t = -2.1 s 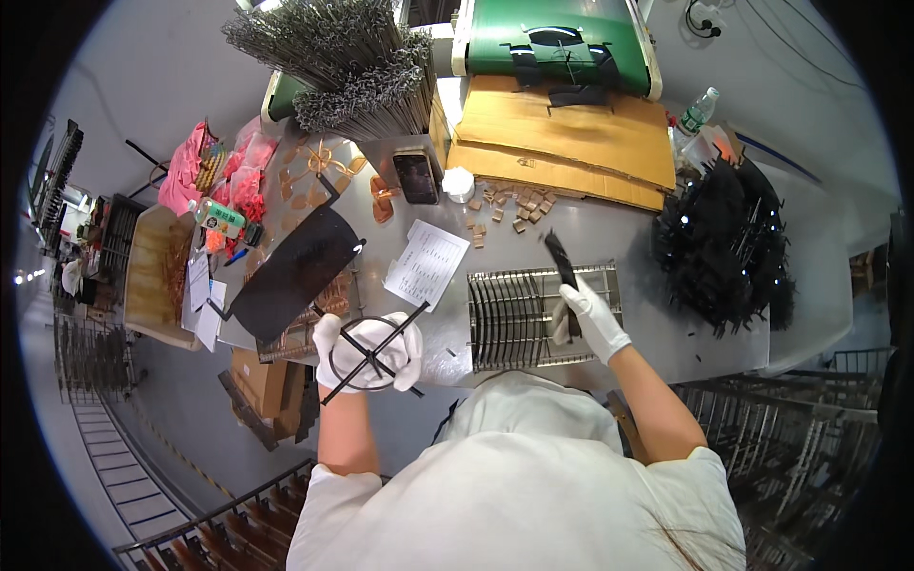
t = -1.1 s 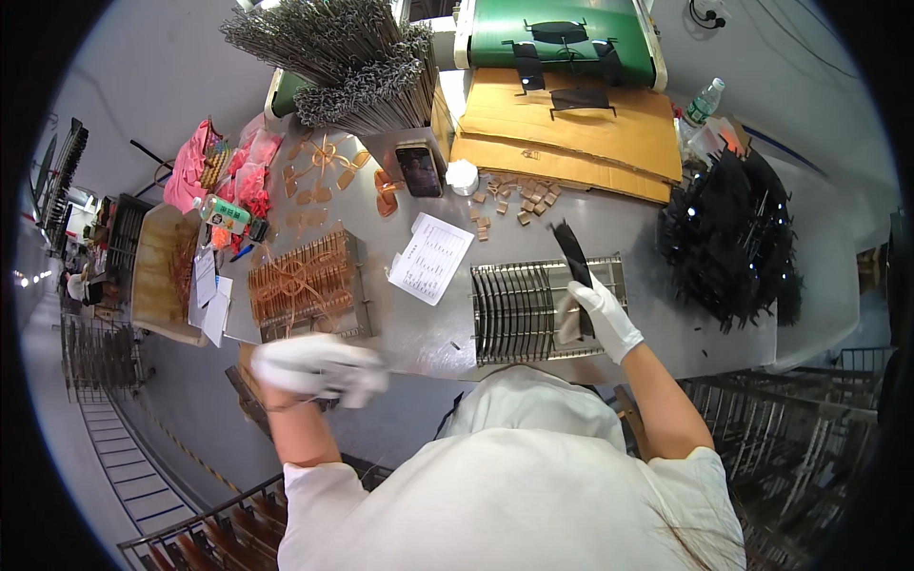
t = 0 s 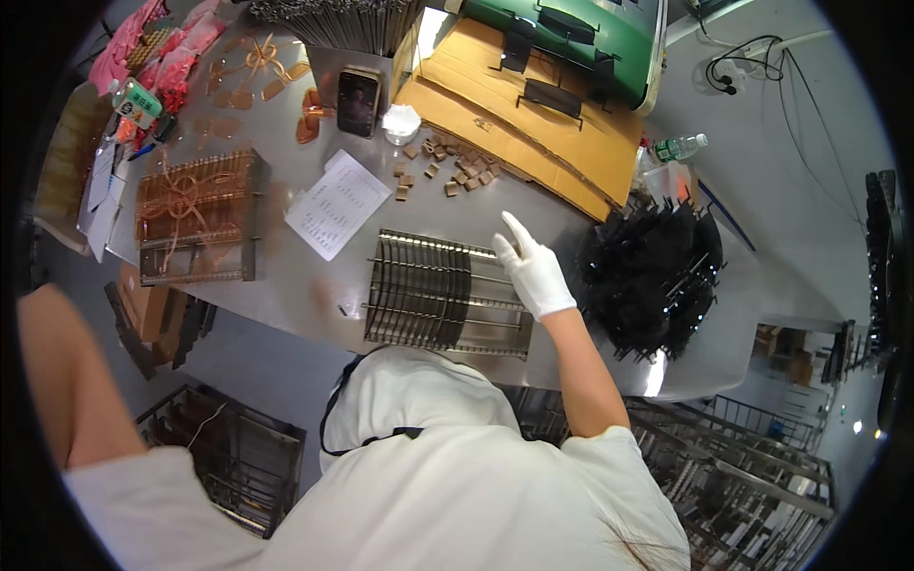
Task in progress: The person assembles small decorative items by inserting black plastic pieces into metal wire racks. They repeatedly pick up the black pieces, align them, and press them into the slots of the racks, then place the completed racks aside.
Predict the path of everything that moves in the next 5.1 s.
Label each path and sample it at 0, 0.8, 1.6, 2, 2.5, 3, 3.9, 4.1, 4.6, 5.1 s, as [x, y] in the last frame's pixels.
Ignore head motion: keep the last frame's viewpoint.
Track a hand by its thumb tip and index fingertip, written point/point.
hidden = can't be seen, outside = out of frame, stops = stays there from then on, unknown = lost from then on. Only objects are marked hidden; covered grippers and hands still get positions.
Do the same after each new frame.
black plastic cross-and-ring sprue: [561, 60] [537, 100] [608, 399] [266, 278] [480, 474] [305, 358] [300, 387] [344, 415] [485, 540] hidden
curved black plastic lens: [551, 98] [529, 145] [522, 318] [482, 297] hidden hidden hidden hidden hidden hidden
curved black plastic lens: [601, 74] [600, 137] [541, 123] [382, 208] [545, 321] [496, 303] hidden hidden hidden hidden
curved black plastic lens: [567, 26] [533, 72] [416, 369] [135, 155] [566, 435] [283, 201] [530, 322] [498, 313] hidden hidden
curved black plastic lens: [516, 47] [475, 90] [490, 508] [162, 389] [270, 495] [155, 373] [211, 231] [243, 258] [548, 463] [543, 343]
right hand: [495, 241]/[505, 218] [541, 167]/[544, 133] [477, 300]/[488, 240] [473, 290]/[464, 278] [448, 309]/[500, 240] [489, 288]/[470, 299] [512, 297]/[500, 285] [477, 291]/[481, 280] [439, 347]/[461, 264] [496, 277]/[476, 291]

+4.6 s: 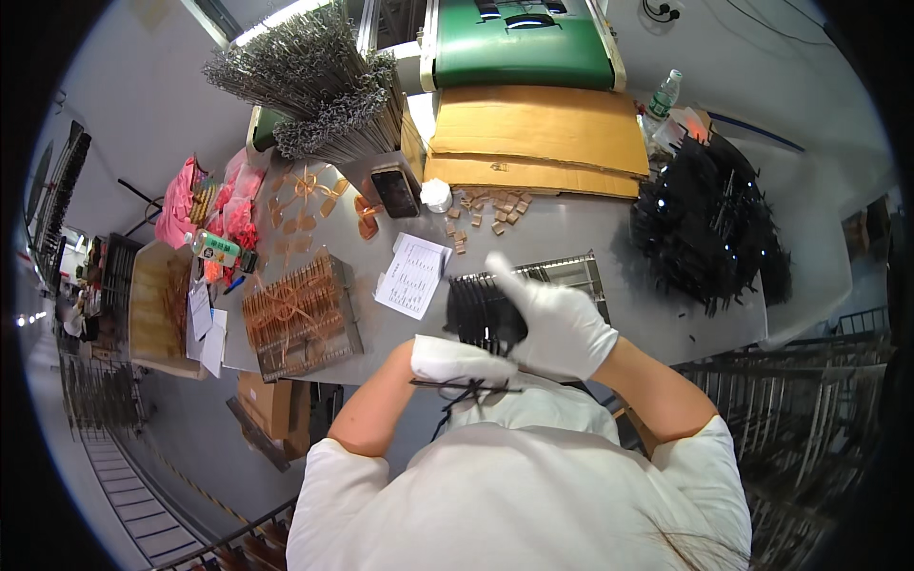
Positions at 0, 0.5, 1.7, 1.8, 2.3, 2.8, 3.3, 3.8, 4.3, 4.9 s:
black plastic cross-and-ring sprue: hidden hidden [726, 208] [727, 199] [512, 229] [420, 247] [403, 296] [465, 278] [471, 313] [467, 316]
curved black plastic lens: [488, 310] [563, 293] hidden hidden hidden hidden hidden hidden hidden hidden
curved black plastic lens: hidden hidden [708, 247] [711, 242] [597, 280] [576, 262] [573, 290] [572, 303] hidden hidden
curved black plastic lens: hidden hidden hidden hidden [525, 146] [454, 175] [433, 229] [498, 222] [571, 282] [565, 301]
curved black plastic lens: hidden hidden hidden hidden [396, 200] [311, 192] [306, 238] [386, 198] [433, 194] [440, 224]
curved black plastic lens: hidden hidden hidden hidden [465, 342] [355, 353] [351, 396] [392, 355] [355, 334] [365, 337]
left hand: [507, 366]/[498, 388] [185, 315]/[197, 289] [571, 325]/[563, 272] [572, 325]/[564, 271] [540, 246]/[485, 169] [450, 245]/[398, 193] [424, 310]/[383, 241] [487, 288]/[453, 222] [453, 310]/[483, 258] [439, 294]/[483, 270]
right hand: [506, 339]/[495, 266] [559, 283]/[553, 304] [704, 269]/[715, 230] [711, 261]/[719, 227] [632, 284]/[595, 253] [577, 287]/[573, 246] [570, 297]/[565, 296] [550, 307]/[573, 258] [567, 288]/[557, 305] [547, 290]/[570, 275]

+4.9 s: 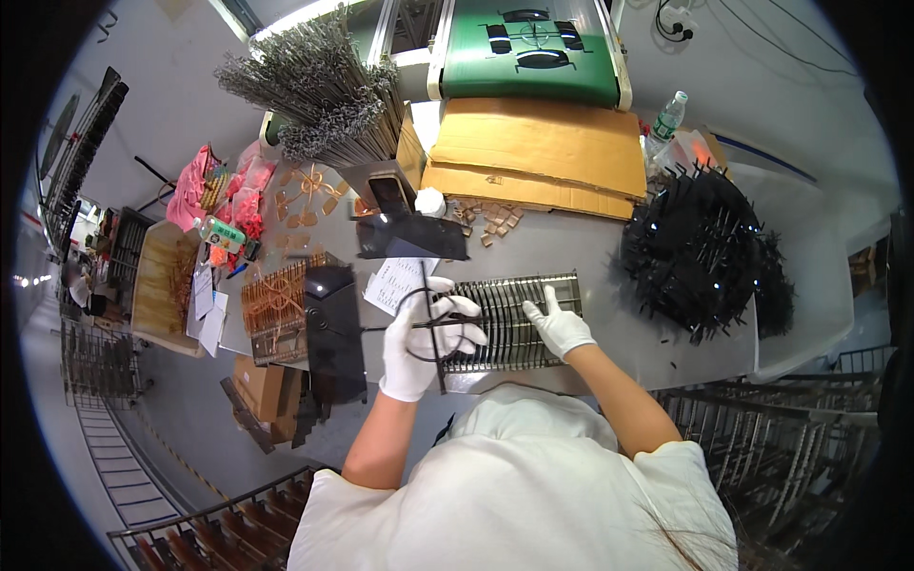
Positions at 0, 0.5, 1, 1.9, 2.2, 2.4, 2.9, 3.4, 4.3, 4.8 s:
black plastic cross-and-ring sprue: [430, 324] [434, 368] [431, 354] hidden hidden hidden hidden hidden hidden hidden
curved black plastic lens: [411, 237] [549, 316] [559, 311] hidden hidden hidden hidden hidden hidden hidden
curved black plastic lens: [336, 334] [393, 279] [369, 271] [572, 309] [560, 313] [559, 320] hidden hidden hidden hidden
curved black plastic lens: hidden hidden hidden hidden hidden hidden hidden hidden [703, 277] [724, 268]
left hand: [403, 301]/[451, 282] [419, 328]/[483, 372] [399, 300]/[474, 351] [150, 330]/[165, 303] [430, 502]/[431, 496] [442, 496]/[444, 492] [433, 504]/[435, 503] [433, 450]/[438, 447] [475, 382]/[477, 372] [518, 305]/[524, 298]
right hand: [525, 304]/[553, 292] [539, 329]/[525, 300] [548, 308]/[555, 304] [566, 299]/[555, 322] [548, 310]/[566, 302] [543, 311]/[574, 284] [576, 319]/[591, 298] [626, 358]/[626, 347] [699, 295]/[712, 264] [716, 287]/[732, 254]

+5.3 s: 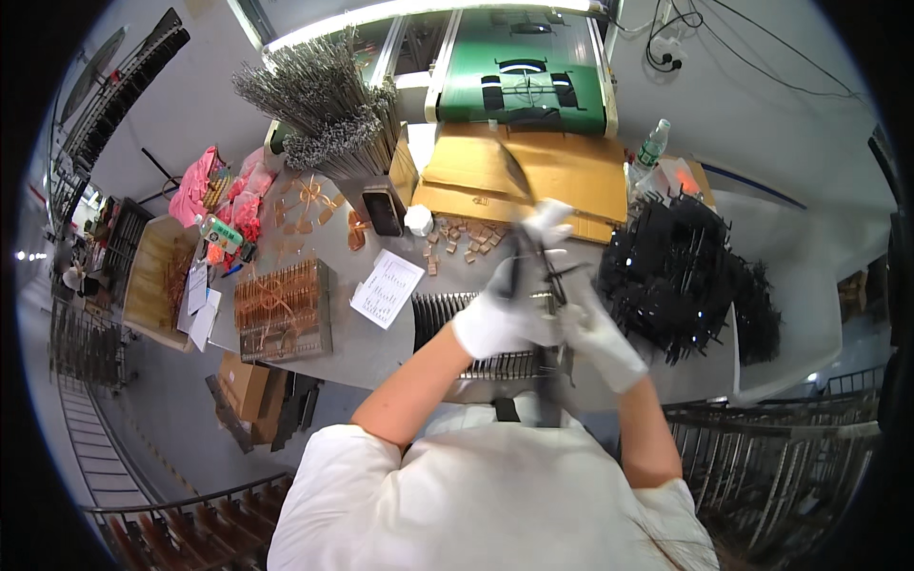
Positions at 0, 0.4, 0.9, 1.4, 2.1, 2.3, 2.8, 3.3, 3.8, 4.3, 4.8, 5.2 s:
black plastic cross-and-ring sprue: [550, 276] [362, 275] [393, 289] [363, 306] [450, 347] [452, 372] [417, 354] [477, 385] hidden hidden hidden hidden
curved black plastic lens: [561, 303] [561, 319] [542, 331] hidden hidden hidden hidden hidden hidden hidden hidden hidden
curved black plastic lens: [516, 171] [420, 215] [441, 241] [560, 309] hidden hidden hidden hidden hidden hidden hidden hidden
curved black plastic lens: [506, 274] [289, 208] [320, 216] [341, 208] [473, 253] [485, 332] [553, 328] hidden hidden hidden hidden hidden
curved black plastic lens: [547, 388] [288, 355] [318, 358] [272, 334] [357, 302] [403, 281] [349, 280] [495, 297] [569, 321] [556, 328] [566, 329] [555, 325]
left hand: [580, 310]/[561, 212] [371, 291]/[351, 214] [404, 299]/[383, 231] [355, 317]/[384, 256] [423, 304]/[475, 314] [426, 314]/[480, 355] [390, 306]/[459, 353] [511, 350]/[503, 384] [134, 307]/[140, 276] [256, 209]/[276, 201] [302, 108]/[285, 98] [296, 107]/[287, 105]
right hand: [563, 332]/[570, 281] [563, 317]/[556, 298] [529, 326]/[549, 292] [560, 317]/[550, 310] [517, 332]/[547, 267] [507, 359]/[502, 330] [548, 326]/[555, 316] [512, 339]/[503, 282] [567, 313]/[565, 310] [549, 316]/[564, 302] [556, 323]/[572, 298] [542, 318]/[566, 280]

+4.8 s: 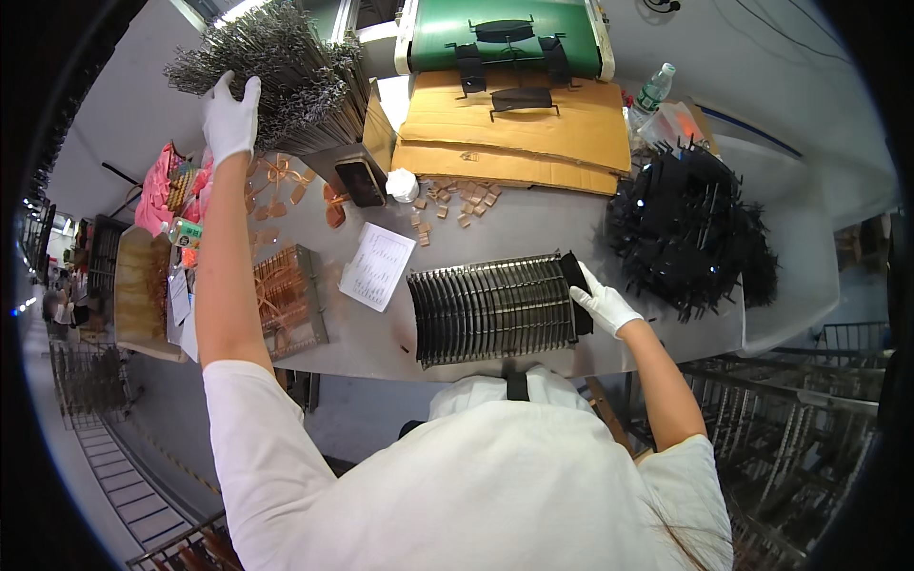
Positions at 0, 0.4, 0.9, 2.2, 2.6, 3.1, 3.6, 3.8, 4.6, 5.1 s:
slotted metal wire rack: [493, 308] [493, 308] [493, 308] [490, 318] [489, 320] [491, 301] [491, 298] [493, 305] [490, 311] [486, 342]
thin metal rod: hidden [247, 91] hidden [392, 345] [433, 335] [464, 340] [492, 336] [493, 350] hidden hidden
left hand: [252, 82]/[231, 75] [246, 81]/[236, 82] [160, 52]/[158, 59] [414, 339]/[415, 339] [381, 339]/[385, 331] [400, 350]/[402, 347] [435, 355]/[429, 357] [407, 332]/[404, 326] [163, 116]/[166, 118] [280, 366]/[283, 366]
right hand: [568, 288]/[580, 257] [554, 287]/[576, 242] [533, 297]/[552, 251] [448, 342]/[420, 316] [480, 323]/[452, 291] [558, 328]/[531, 303] [569, 334]/[542, 313] [573, 336]/[550, 319] [481, 313]/[454, 288] [447, 349]/[409, 331]

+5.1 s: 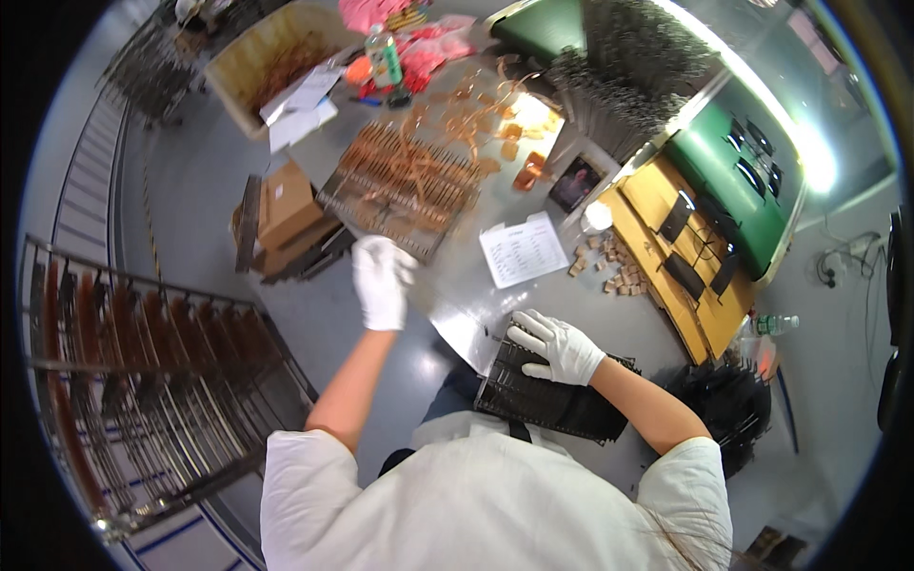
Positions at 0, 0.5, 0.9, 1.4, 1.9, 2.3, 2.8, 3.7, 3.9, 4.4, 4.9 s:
slotted metal wire rack: [554, 385] [544, 387] [545, 384] [551, 386] [549, 383] [543, 376] [544, 377] [588, 366] [596, 368] [606, 370] [588, 362]
thin metal rod: [436, 303] [473, 295] [448, 292] [500, 303] hidden hidden hidden hidden hidden hidden hidden
small amber plastic tag: hidden hidden hidden hidden hidden hidden [573, 268] [571, 269] [575, 276] [598, 356] hidden
left hand: [395, 244]/[396, 246] [453, 281]/[453, 282] [456, 289]/[455, 289] [447, 287]/[458, 289] [484, 301]/[483, 311] [499, 295]/[489, 292] [489, 326]/[500, 291] [570, 282]/[563, 267] [578, 294]/[572, 281] [594, 371]/[607, 355] [512, 394]/[520, 386]
right hand: [530, 365]/[518, 325] [537, 374]/[522, 336] [533, 373]/[518, 336] [528, 376]/[513, 337] [582, 376]/[576, 344] [589, 361]/[589, 331] [588, 328]/[587, 333] [597, 402]/[592, 401] [605, 395]/[602, 390] [623, 382]/[633, 376] [587, 388]/[598, 391]

